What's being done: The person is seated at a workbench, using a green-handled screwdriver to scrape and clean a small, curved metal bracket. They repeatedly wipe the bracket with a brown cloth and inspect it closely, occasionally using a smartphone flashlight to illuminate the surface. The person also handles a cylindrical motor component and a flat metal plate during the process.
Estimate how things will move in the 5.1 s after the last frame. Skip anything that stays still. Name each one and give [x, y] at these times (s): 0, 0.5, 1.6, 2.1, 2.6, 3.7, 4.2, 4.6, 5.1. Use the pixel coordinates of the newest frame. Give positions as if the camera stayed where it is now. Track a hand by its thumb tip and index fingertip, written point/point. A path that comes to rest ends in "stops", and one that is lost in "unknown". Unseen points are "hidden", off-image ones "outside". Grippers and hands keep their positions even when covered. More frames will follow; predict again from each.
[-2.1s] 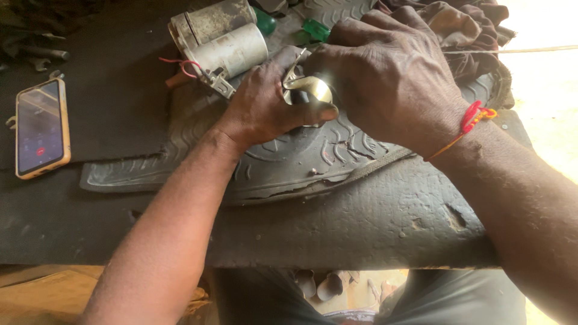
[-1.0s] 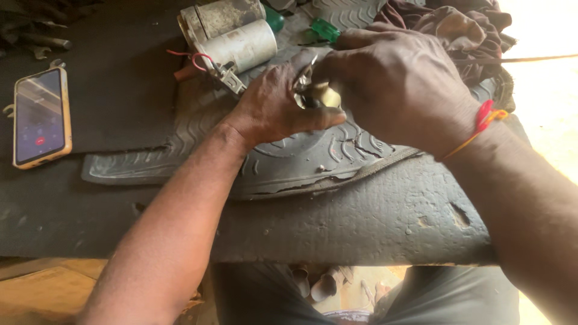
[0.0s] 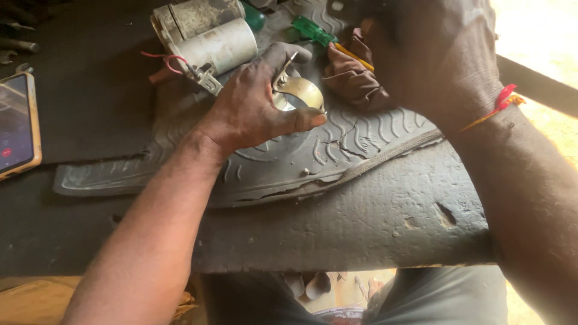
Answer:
curved metal ring bracket: [298, 91] [300, 88] [285, 78] [310, 95] stops
green-handled screwdriver: [335, 45] [335, 45] [335, 45] [337, 47] hidden [414, 33] [401, 60] [410, 52] [404, 60]
flat metal hacksaw blade: [501, 71] [455, 66] [401, 132] stops
left hand: [324, 122]/[304, 60] [327, 118]/[301, 65] [304, 98]/outside [326, 123]/[315, 44] [342, 142]/[313, 62] [343, 136]/[322, 57] [340, 132]/[321, 61] [341, 134]/[326, 45] [341, 135]/[324, 49]
right hand: [378, 25]/[373, 18] [358, 42]/[382, 41] [339, 63]/[336, 52] [332, 54]/[349, 45] outside [326, 63]/[341, 48] [321, 80]/[336, 67] [329, 76]/[339, 59] [329, 84]/[342, 68]

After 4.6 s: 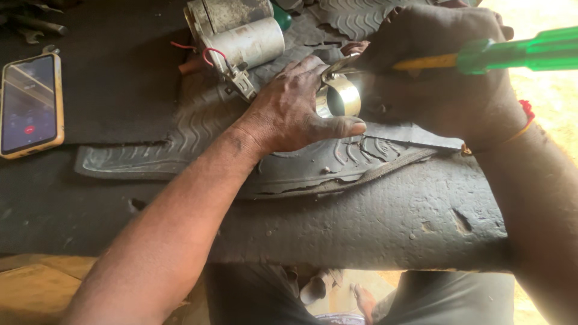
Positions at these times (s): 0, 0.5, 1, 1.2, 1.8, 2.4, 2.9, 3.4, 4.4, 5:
green-handled screwdriver: [454, 60] [449, 67] [448, 60] [446, 61] [442, 64] [443, 63] [460, 46] [475, 49] [476, 49] [464, 55]
left hand: [365, 136]/[356, 49] [366, 137]/[352, 53] [366, 134]/[346, 60] [364, 134]/[343, 66] [365, 135]/[345, 63] [368, 132]/[342, 71] [366, 131]/[342, 71] [366, 136]/[345, 72] [357, 139]/[336, 73] [361, 142]/[333, 70]
right hand: [364, 79]/[377, 63] [364, 86]/[378, 71] [366, 84]/[376, 69] [366, 85]/[375, 69] [361, 86]/[368, 76] [361, 74]/[379, 69] [369, 76]/[386, 59] [370, 71]/[384, 57] [374, 68]/[391, 59] [369, 69]/[382, 57]

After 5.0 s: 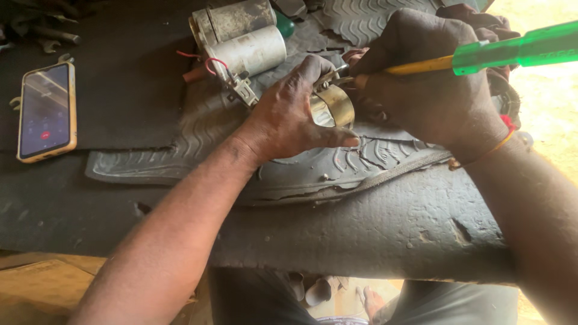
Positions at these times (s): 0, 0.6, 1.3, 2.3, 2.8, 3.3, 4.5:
curved metal ring bracket: [331, 102] [317, 84] [326, 89] [320, 92] [327, 95] [323, 93] [325, 88]
green-handled screwdriver: [451, 62] [458, 61] [443, 74] [440, 66] [459, 65] [440, 66] [462, 58]
left hand: [357, 146]/[330, 76] [353, 119]/[308, 63] [341, 125]/[319, 70] [342, 125]/[318, 74] [344, 124]/[321, 71] [343, 124]/[321, 69] [312, 60]/[308, 74]
right hand: [360, 76]/[374, 64] [354, 65]/[369, 56] [355, 76]/[370, 66] [344, 95]/[360, 80] [348, 85]/[368, 72] [343, 83]/[366, 70] [355, 63]/[371, 67]

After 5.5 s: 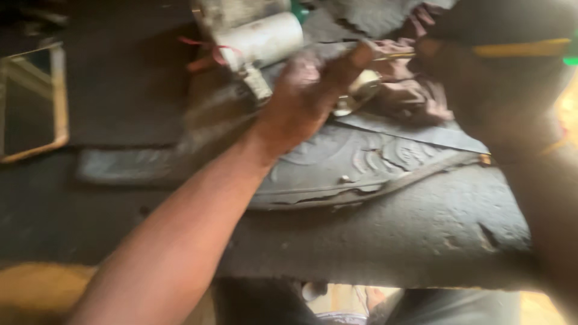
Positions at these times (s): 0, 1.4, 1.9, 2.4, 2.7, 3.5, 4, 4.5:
curved metal ring bracket: [357, 90] [340, 106] [340, 106] [343, 108] [340, 109] [334, 112] [340, 125] [332, 124]
green-handled screwdriver: [542, 49] [492, 86] [498, 92] [493, 101] [487, 107] [475, 95] [509, 75] [471, 104]
left hand: [366, 60]/[358, 93] [348, 57]/[345, 92] [350, 69]/[354, 81] [352, 64]/[360, 86] [350, 66]/[359, 86] [345, 71]/[347, 91] [340, 52]/[360, 77] [333, 45]/[355, 61]
right hand: [432, 52]/[431, 60] [370, 102]/[390, 84] [370, 110]/[390, 97] [371, 110]/[386, 98] [369, 117]/[382, 105] [365, 128]/[377, 117] [379, 95]/[394, 77] [369, 113]/[377, 101]

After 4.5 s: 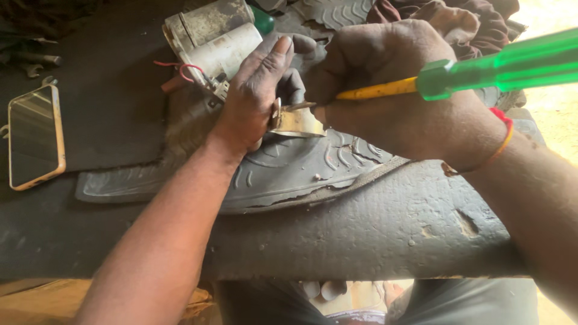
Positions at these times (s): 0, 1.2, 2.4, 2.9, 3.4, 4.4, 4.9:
green-handled screwdriver: [415, 85] [382, 126] [385, 117] [404, 84] [394, 99] [372, 88] [380, 103]
left hand: [280, 44]/[311, 56] [291, 61]/[302, 40] [285, 45]/[313, 46] [282, 46]/[305, 39] [284, 40]/[311, 44] stops
right hand: [320, 107]/[325, 94] [317, 127]/[319, 120] [312, 126]/[318, 122] [313, 120]/[319, 112] [307, 124]/[319, 111] [310, 101]/[319, 91] [302, 114]/[315, 104]

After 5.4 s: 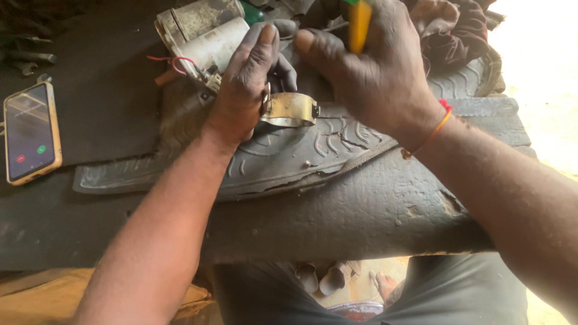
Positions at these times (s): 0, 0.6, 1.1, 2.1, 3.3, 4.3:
curved metal ring bracket: [288, 108] [281, 99] [282, 91] [274, 99] [275, 103] [273, 104]
green-handled screwdriver: [359, 18] [282, 55] [299, 30] [290, 37] [291, 39] [291, 42]
left hand: [265, 33]/[292, 35] [245, 34]/[260, 6] [76, 158]/[64, 132] [72, 176]/[45, 165] [73, 176]/[30, 162] [80, 169]/[41, 156]
right hand: [295, 57]/[308, 46] [280, 108]/[301, 70] [280, 80]/[311, 53] [273, 81]/[303, 55] stops

